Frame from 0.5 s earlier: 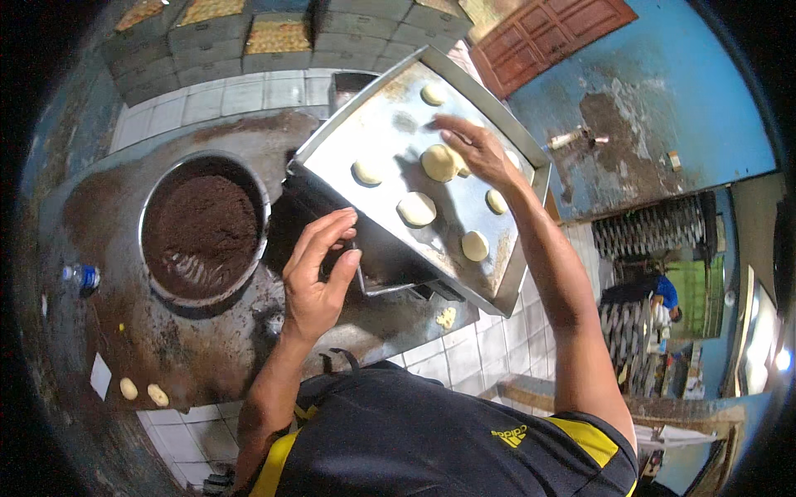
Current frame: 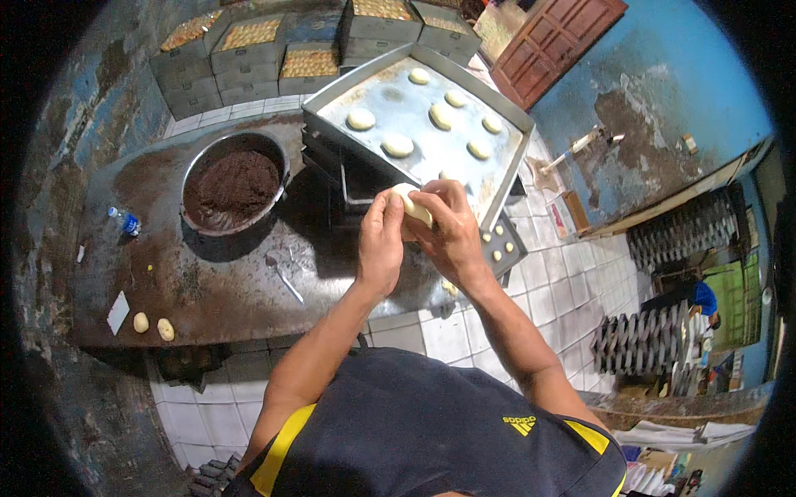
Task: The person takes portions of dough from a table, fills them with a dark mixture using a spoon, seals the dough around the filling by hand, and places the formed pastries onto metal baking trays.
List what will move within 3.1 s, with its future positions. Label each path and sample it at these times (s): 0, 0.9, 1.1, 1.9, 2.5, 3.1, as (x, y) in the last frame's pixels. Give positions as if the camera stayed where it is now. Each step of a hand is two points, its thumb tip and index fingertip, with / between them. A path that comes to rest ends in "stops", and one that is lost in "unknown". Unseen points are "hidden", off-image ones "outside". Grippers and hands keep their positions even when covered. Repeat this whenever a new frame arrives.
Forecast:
pale dough portion: (412, 204) (269, 309) (216, 269) (160, 226) (173, 237) (176, 249)
metal spoon: (285, 280) (279, 278) (269, 273) (258, 289) (241, 250) (237, 212)
left hand: (392, 196)/(404, 195) (277, 309)/(272, 297) (228, 276)/(207, 254) (173, 226)/(161, 206) (183, 235)/(167, 216) (184, 248)/(170, 231)
right hand: (412, 216)/(418, 189) (294, 285)/(295, 280) (289, 283)/(293, 277) (269, 302)/(287, 310) (276, 266)/(281, 266) (265, 219)/(271, 221)

